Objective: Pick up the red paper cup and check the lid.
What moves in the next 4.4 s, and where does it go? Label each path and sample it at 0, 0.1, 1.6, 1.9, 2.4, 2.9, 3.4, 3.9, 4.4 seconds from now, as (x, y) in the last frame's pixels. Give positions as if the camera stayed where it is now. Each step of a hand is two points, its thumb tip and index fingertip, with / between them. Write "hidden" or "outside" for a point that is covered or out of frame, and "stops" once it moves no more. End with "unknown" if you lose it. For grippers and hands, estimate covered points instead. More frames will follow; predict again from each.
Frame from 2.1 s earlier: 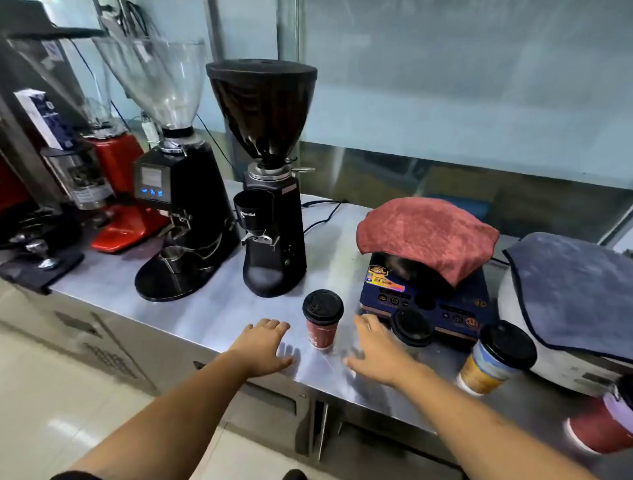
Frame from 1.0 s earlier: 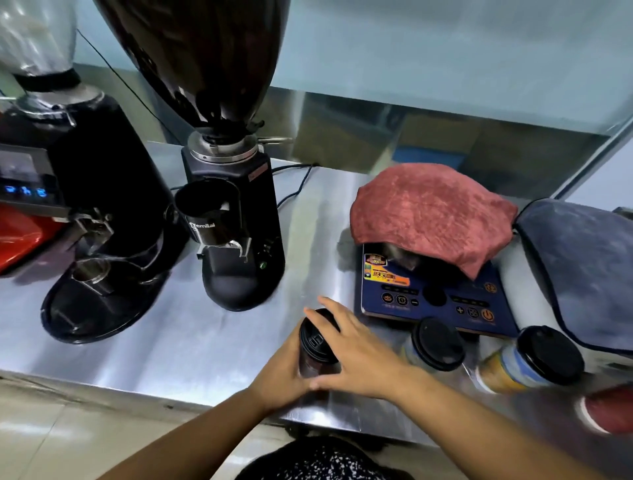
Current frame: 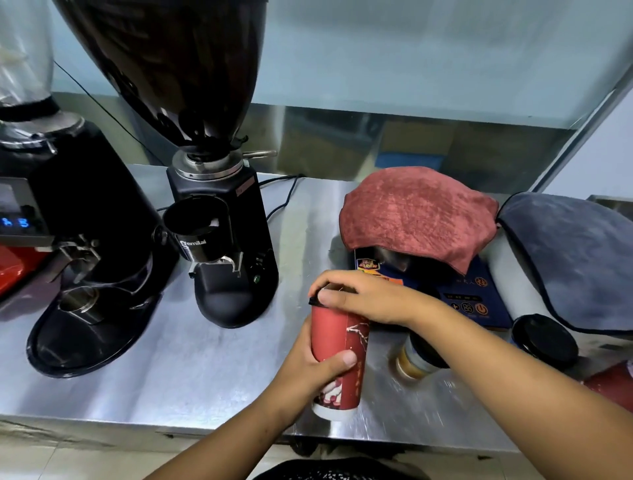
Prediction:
red paper cup with black lid: (339, 352) (341, 351) (346, 344) (348, 342) (348, 356) (324, 356) (321, 349) (315, 356) hidden
left hand: (359, 355)/(340, 311) (364, 347)/(346, 310) (361, 313)/(363, 335) (362, 304)/(367, 329) (360, 339)/(355, 318) (332, 380)/(327, 332) (333, 370)/(321, 320) (324, 368)/(320, 338) (327, 366)/(323, 345)
right hand: (316, 296)/(310, 296) (317, 284)/(310, 292) (322, 272)/(310, 299) (325, 265)/(313, 291) (315, 279)/(301, 290) (301, 322)/(291, 316) (286, 318)/(295, 319) (280, 314)/(297, 314) (289, 314)/(300, 316)

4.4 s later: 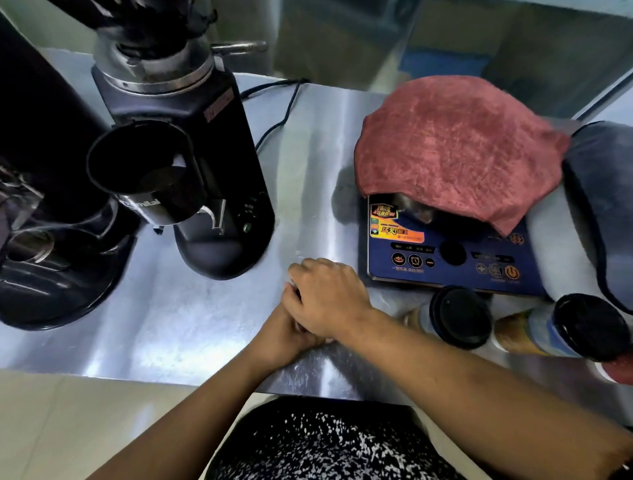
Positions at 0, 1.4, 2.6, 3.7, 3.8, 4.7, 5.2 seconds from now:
red paper cup with black lid: hidden (307, 319) (387, 357) (380, 339) (383, 339) (383, 348) (396, 362)
left hand: (329, 336)/(325, 314) (325, 337)/(318, 291) (404, 371)/(396, 305) (345, 299)/(456, 327) (358, 305)/(465, 339) (351, 329)/(476, 347) (384, 357)/(501, 400)
right hand: (286, 281)/(300, 280) (288, 319)/(281, 279) (308, 218)/(301, 281) (346, 202)/(297, 250) (336, 215)/(306, 256) (379, 197)/(293, 237) (331, 227)/(323, 265)

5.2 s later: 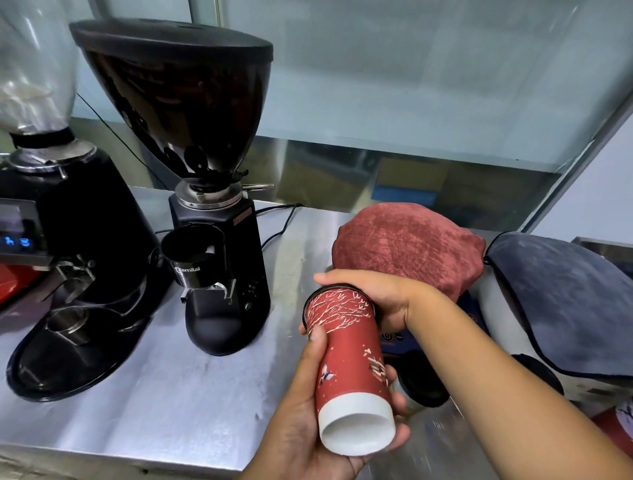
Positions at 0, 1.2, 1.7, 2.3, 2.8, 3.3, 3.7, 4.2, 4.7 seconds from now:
red paper cup with black lid: (349, 364) (350, 364) (343, 357) (345, 353) (345, 359) (349, 350) (355, 355) (360, 357) (345, 351)
left hand: (328, 325)/(400, 361) (331, 331)/(401, 370) (318, 326)/(391, 362) (313, 328)/(394, 365) (327, 341)/(396, 378) (319, 332)/(404, 367) (327, 344)/(411, 370) (337, 352)/(416, 381) (329, 357)/(402, 367)
right hand: (308, 280)/(306, 318) (330, 273)/(314, 294) (337, 248)/(309, 301) (341, 270)/(315, 307) (332, 263)/(320, 308) (362, 262)/(307, 285) (364, 272)/(328, 301) (388, 249)/(332, 289) (360, 263)/(308, 285)

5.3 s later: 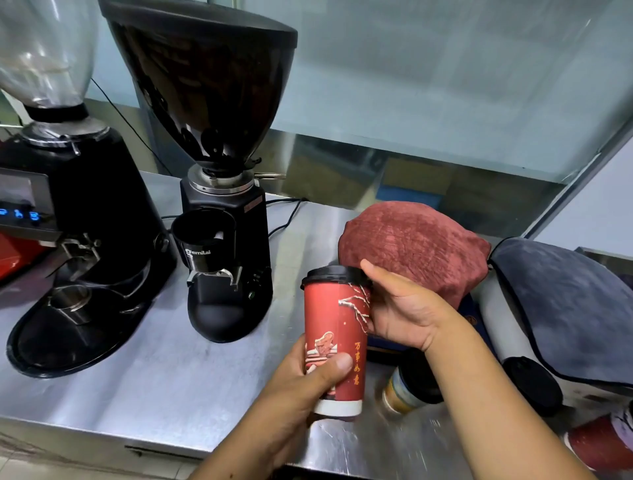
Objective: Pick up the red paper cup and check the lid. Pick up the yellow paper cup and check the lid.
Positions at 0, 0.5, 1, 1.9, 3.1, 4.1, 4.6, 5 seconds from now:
red paper cup with black lid: (336, 338) (310, 378) (309, 350) (301, 356) stops
left hand: (355, 368)/(349, 338) (316, 417)/(312, 374) (308, 390)/(309, 357) (302, 390)/(302, 358) (299, 423)/(282, 374) (408, 438)/(383, 388) (430, 416)/(401, 350) (422, 425)/(412, 374)
right hand: (354, 267)/(330, 277) (332, 348)/(318, 337) (324, 339)/(323, 316) (314, 343)/(311, 347) (328, 470)/(328, 450) (483, 424)/(479, 410) (429, 404)/(421, 332) (421, 407)/(406, 347)

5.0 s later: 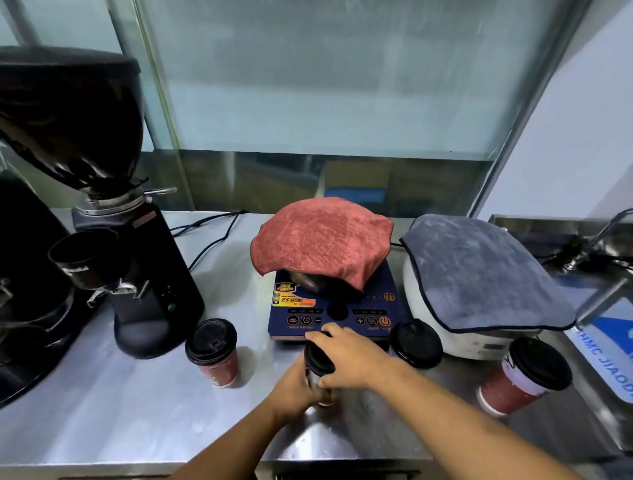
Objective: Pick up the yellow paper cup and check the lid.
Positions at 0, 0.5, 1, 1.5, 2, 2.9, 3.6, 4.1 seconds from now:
yellow and blue paper cup with black lid: (321, 368) (337, 368) (343, 332) (356, 337) (363, 333) (328, 366) (314, 371) hidden
left hand: (330, 399)/(325, 354) (364, 371)/(332, 315) (370, 315)/(358, 291) (383, 306)/(371, 314) (389, 301)/(373, 308) (343, 366)/(333, 337) (327, 387)/(314, 353) (322, 377)/(319, 351)
right hand: (319, 380)/(309, 328) (307, 312)/(317, 311) (304, 235)/(290, 269) (302, 263)/(305, 315) (311, 257)/(313, 306) (288, 317)/(288, 324) (279, 332)/(293, 321) (282, 333)/(292, 332)

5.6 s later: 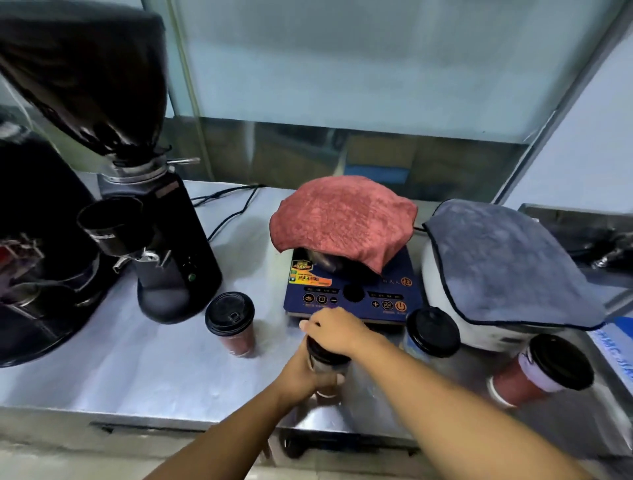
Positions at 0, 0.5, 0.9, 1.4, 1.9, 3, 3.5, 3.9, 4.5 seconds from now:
yellow and blue paper cup with black lid: (327, 364) (343, 370) (357, 309) (370, 292) (386, 271) (403, 264) (405, 284) (389, 265) (389, 280)
left hand: (338, 383)/(328, 342) (366, 360)/(354, 328) (368, 267)/(377, 273) (379, 240)/(384, 256) (373, 212)/(414, 243) (393, 211)/(463, 260) (419, 237)/(448, 284) (375, 218)/(449, 267) (392, 239)/(447, 284)
right hand: (303, 322)/(317, 339) (306, 313)/(305, 311) (324, 208)/(303, 248) (334, 198)/(307, 234) (357, 180)/(315, 211) (399, 162)/(337, 198) (354, 201)/(357, 230) (389, 164)/(343, 209) (352, 193)/(343, 232)

